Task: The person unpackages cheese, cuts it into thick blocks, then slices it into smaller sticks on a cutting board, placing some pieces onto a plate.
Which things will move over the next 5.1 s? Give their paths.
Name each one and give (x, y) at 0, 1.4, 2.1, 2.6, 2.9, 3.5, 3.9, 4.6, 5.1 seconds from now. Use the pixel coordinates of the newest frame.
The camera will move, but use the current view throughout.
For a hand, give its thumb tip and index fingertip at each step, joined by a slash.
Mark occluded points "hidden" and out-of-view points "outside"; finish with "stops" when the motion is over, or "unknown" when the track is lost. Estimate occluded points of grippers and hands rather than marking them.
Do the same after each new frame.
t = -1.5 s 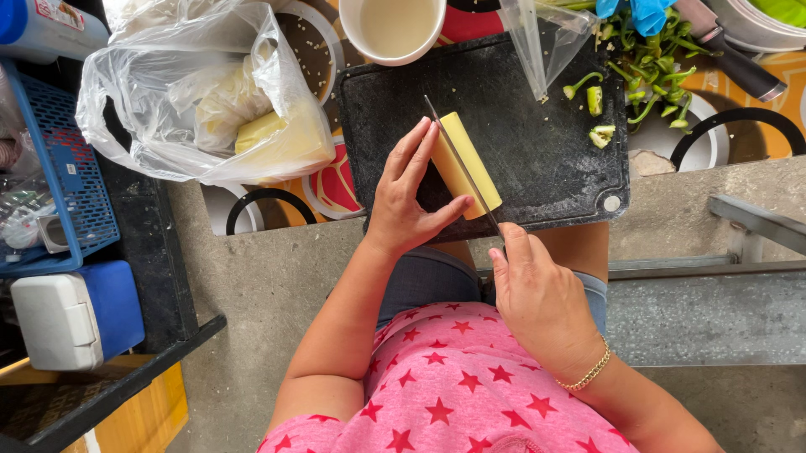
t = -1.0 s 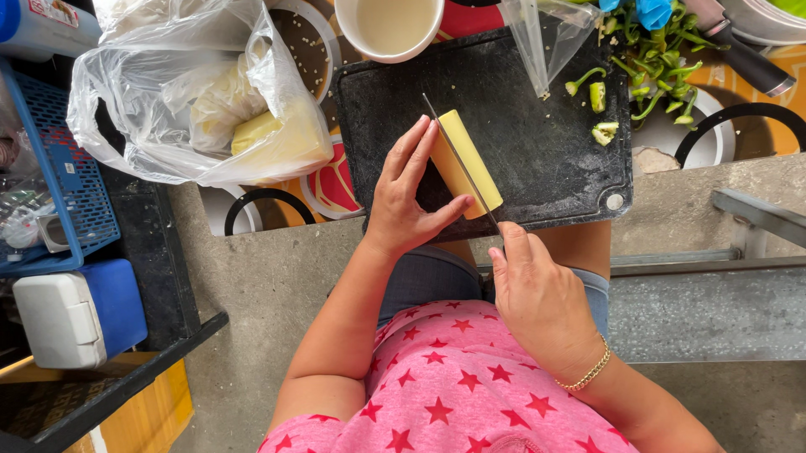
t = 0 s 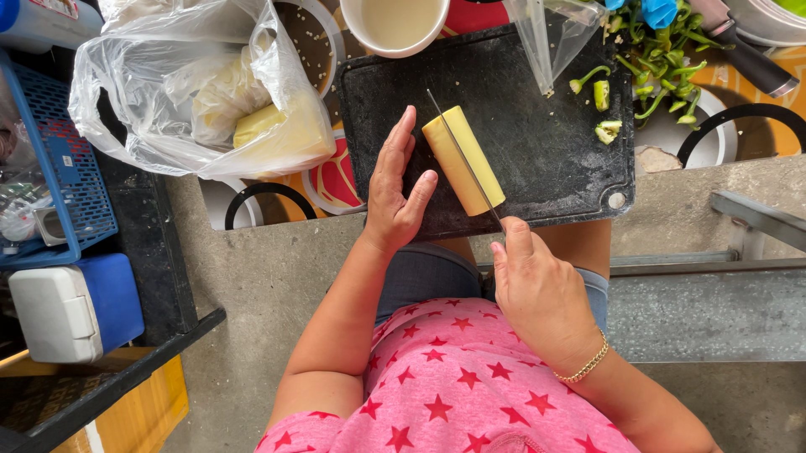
kitchen knife with blue and black handle: (480, 187) (488, 192) (486, 191) (488, 189) (482, 180) (483, 180) (486, 178) (574, 171) (626, 187)
left hand: (430, 176)/(408, 118) (544, 75)/(551, 6) (539, 82)/(539, 11) (541, 85)/(541, 11) (488, 184)/(452, 94) (470, 162)/(430, 108) (469, 162)/(431, 109) (496, 144)/(462, 78) (529, 138)/(507, 78)
right hand: (495, 250)/(508, 225) (495, 241)/(512, 229) (492, 237)/(509, 227) (492, 233)/(510, 223) (492, 234)/(510, 225) (490, 234)/(509, 224) (491, 233)/(511, 218) (614, 212)/(573, 198) (616, 243)/(624, 216)

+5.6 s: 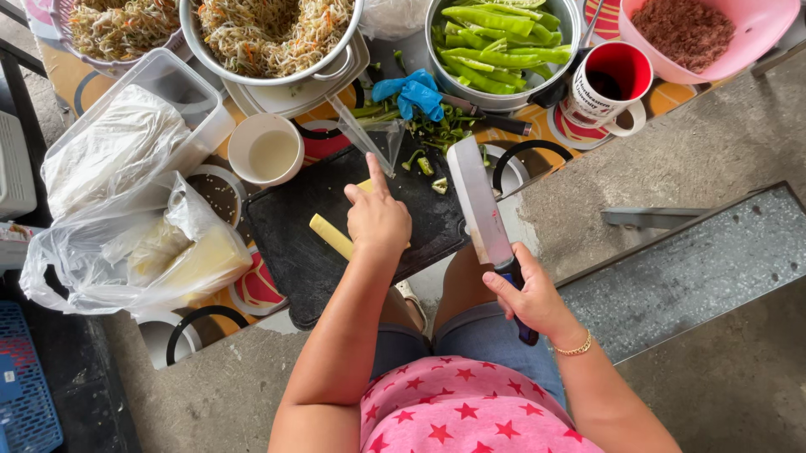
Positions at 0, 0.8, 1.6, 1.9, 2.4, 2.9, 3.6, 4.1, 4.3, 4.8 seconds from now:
kitchen knife with blue and black handle: (490, 233) (429, 147) stops
white plate with cheese sticks: hidden hidden outside outside (524, 25) (362, 278) (341, 329) (317, 344) (306, 350) (295, 361)
clear plastic bag: hidden hidden outside outside (515, 27) (361, 269) (366, 300) (321, 334) (322, 333) (320, 340)
left hand: (394, 204)/(361, 154) (367, 222)/(317, 173) (366, 196)/(351, 172) (383, 214)/(361, 179) (380, 261)/(381, 216) (310, 332)/(315, 297) (282, 365)/(296, 327) (262, 379)/(278, 342) (248, 390)/(266, 353) (233, 395)/(251, 377)
right hand: (485, 276)/(494, 255) (468, 138)/(470, 132) outside outside (561, 87)/(581, 46) (464, 253)/(439, 255) (423, 251)/(432, 256) (360, 359)/(357, 356) (342, 300)/(338, 291) (327, 333)/(321, 322)

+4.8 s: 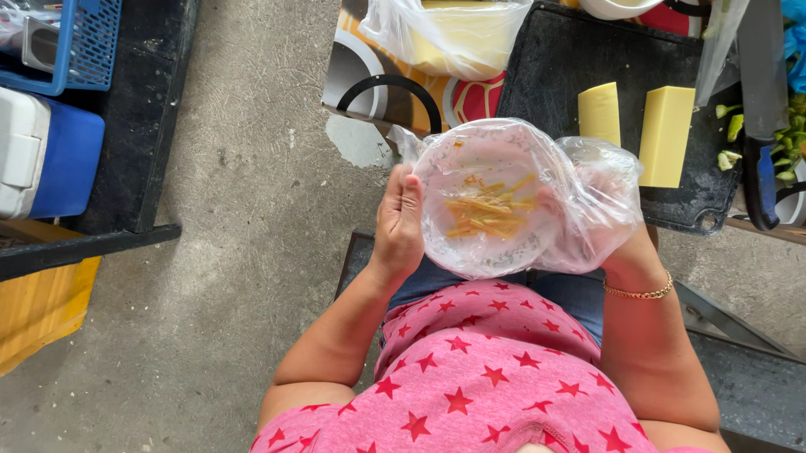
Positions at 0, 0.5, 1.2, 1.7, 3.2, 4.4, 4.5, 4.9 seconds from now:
kitchen knife with blue and black handle: (763, 101) (763, 101) (763, 101) (763, 101) hidden outside outside (776, 221)
narrow yellow cheese block: (600, 117) (600, 117) (600, 117) (600, 117) (600, 117) (584, 144) (585, 143) (608, 106)
white plate with cheese sticks: (491, 199) (535, 178) (583, 152) (608, 175) outside outside stops
clear plastic bag: (523, 199) (408, 172) (324, 149) (277, 81) outside hidden hidden hidden
left hand: (412, 182)/(429, 178) (303, 147)/(321, 153) (259, 158)/(270, 136) (268, 123)/(232, 100) outside (568, 172)/(626, 157) (587, 158)/(621, 162) (658, 103)/(652, 62)
right hand: (546, 199)/(547, 184) (597, 179)/(589, 173) (643, 169)/(632, 156) (660, 194)/(650, 185) outside outside outside (752, 300)/(776, 270)

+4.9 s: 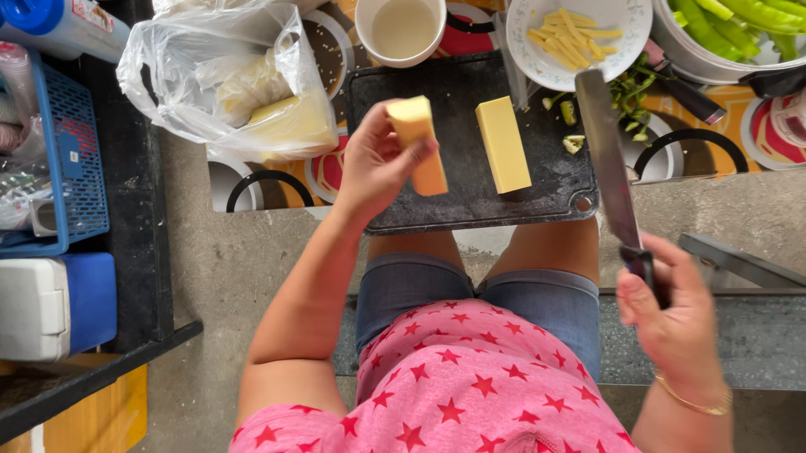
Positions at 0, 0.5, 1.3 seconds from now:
kitchen knife with blue and black handle: (620, 195) (466, 201) (483, 181)
narrow yellow cheese block: (419, 147) (374, 196) (442, 170)
left hand: (433, 142)/(420, 109) (356, 173)/(347, 157) (447, 159)/(428, 134)
right hand: (621, 279)/(636, 243) (489, 252)/(493, 224) (499, 235)/(506, 208)

